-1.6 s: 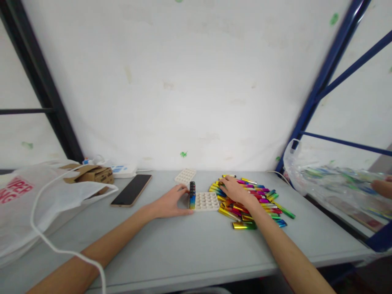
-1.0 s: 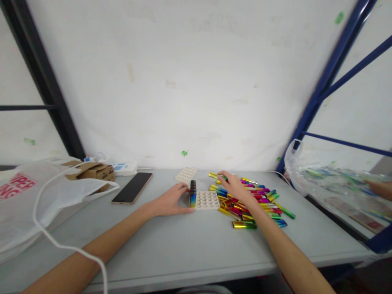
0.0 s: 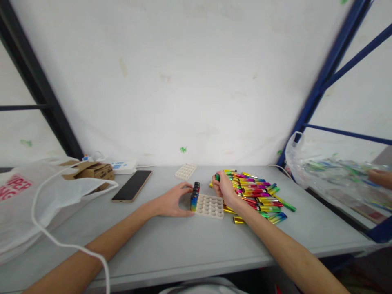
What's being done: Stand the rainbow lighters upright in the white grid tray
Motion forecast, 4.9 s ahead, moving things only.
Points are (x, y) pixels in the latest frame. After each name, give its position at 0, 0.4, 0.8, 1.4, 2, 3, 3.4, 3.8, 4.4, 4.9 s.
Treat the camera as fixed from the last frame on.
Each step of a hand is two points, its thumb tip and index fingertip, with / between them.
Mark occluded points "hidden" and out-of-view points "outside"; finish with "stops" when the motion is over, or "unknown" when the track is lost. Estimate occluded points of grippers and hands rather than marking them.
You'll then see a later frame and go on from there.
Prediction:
green and gold lighter: (217, 178) (217, 179) (213, 178) (202, 188) (202, 189) (198, 186) stops
red and gold lighter: hidden hidden hidden hidden hidden (234, 194) (223, 174) (215, 173) (214, 182) (212, 182)
right hand: (214, 173)/(219, 183) (213, 173)/(218, 184) (212, 166)/(209, 182) (201, 187)/(202, 184) (201, 191)/(202, 186) (235, 196)/(230, 198) (224, 177)/(224, 175) (214, 162)/(212, 171) (206, 179)/(212, 188) (205, 180)/(211, 189)

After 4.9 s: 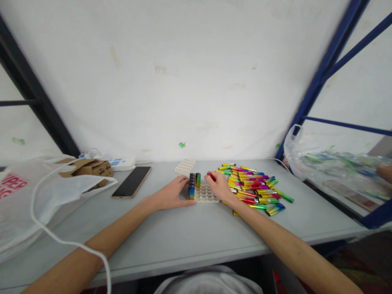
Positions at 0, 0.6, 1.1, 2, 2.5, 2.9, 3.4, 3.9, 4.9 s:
red and gold lighter: (212, 176) (205, 180) (199, 181) stops
green and gold lighter: hidden hidden hidden (227, 168) (222, 168) (223, 162) (220, 168) (219, 168) (220, 172)
right hand: (204, 174)/(211, 183) (201, 177)/(207, 183) (197, 184)/(203, 184) (226, 173)/(222, 169) (220, 171)/(218, 170) (219, 160)/(220, 165) (211, 168)/(217, 172) (212, 167)/(214, 168) (212, 169)/(219, 179)

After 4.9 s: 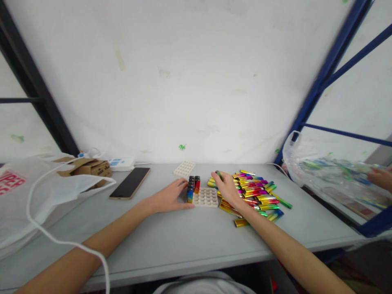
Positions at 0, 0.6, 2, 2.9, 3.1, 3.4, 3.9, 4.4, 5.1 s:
green and gold lighter: (219, 176) (215, 177) (197, 188) (197, 188) (197, 188) (197, 188) (197, 188) (197, 188) hidden
silver and gold lighter: hidden hidden (227, 176) (217, 176) (216, 177) (215, 179) (214, 180) (208, 180) (196, 192)
right hand: (212, 172)/(218, 183) (207, 175)/(213, 183) (226, 177)/(223, 179) (215, 167)/(213, 173) (214, 166)/(214, 181) (212, 173)/(218, 184) (211, 173)/(216, 185) (203, 179)/(205, 183) (196, 195)/(199, 193)

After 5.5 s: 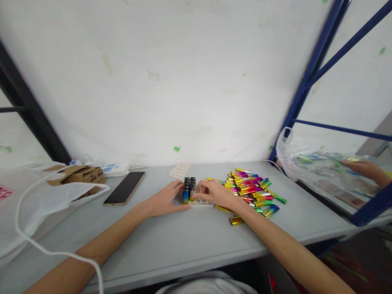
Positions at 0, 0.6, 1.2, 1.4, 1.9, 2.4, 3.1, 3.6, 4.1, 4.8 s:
magenta and gold lighter: hidden (237, 173) (234, 164) (228, 159) (219, 169) (214, 179) (209, 179) (196, 194) (194, 196) (192, 197)
right hand: (193, 194)/(198, 194) (237, 174)/(236, 177) (233, 164)/(231, 165) (228, 159)/(227, 163) (214, 165)/(213, 171) (211, 170)/(216, 184) (208, 170)/(203, 180) (195, 191)/(198, 192) (192, 199)/(196, 197) (223, 165)/(225, 176)

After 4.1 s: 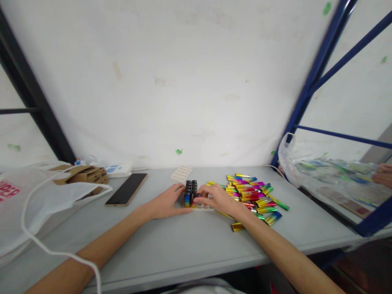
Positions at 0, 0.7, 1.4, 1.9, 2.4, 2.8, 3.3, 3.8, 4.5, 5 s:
silver and gold lighter: hidden hidden (237, 169) (219, 176) (215, 178) (213, 179) (213, 180) (204, 188) (199, 190) (199, 190)
right hand: (193, 202)/(196, 201) (224, 169)/(226, 180) (238, 170)/(235, 171) (215, 168)/(216, 179) (209, 171)/(216, 185) (207, 176)/(214, 187) (208, 179)/(214, 188) (201, 182)/(206, 191) (205, 186)/(205, 188) (214, 190)/(214, 185)

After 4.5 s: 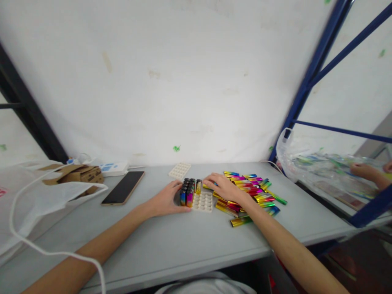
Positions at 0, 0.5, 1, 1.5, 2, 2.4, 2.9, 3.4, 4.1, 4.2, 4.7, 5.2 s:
blue and gold lighter: hidden (215, 182) (214, 180) (218, 175) (216, 173) (214, 178) (213, 176) (201, 188) (198, 189) stops
magenta and gold lighter: hidden hidden hidden hidden hidden hidden hidden hidden hidden hidden (235, 176) (223, 167)
right hand: (204, 183)/(204, 185) (213, 186)/(213, 181) (213, 180)/(213, 183) (213, 168)/(216, 175) (208, 169)/(213, 180) (206, 175)/(213, 183) (205, 173)/(210, 181) (198, 186)/(208, 192) (197, 187)/(205, 192) (208, 175)/(212, 183) (237, 180)/(237, 181) (222, 167)/(220, 165)

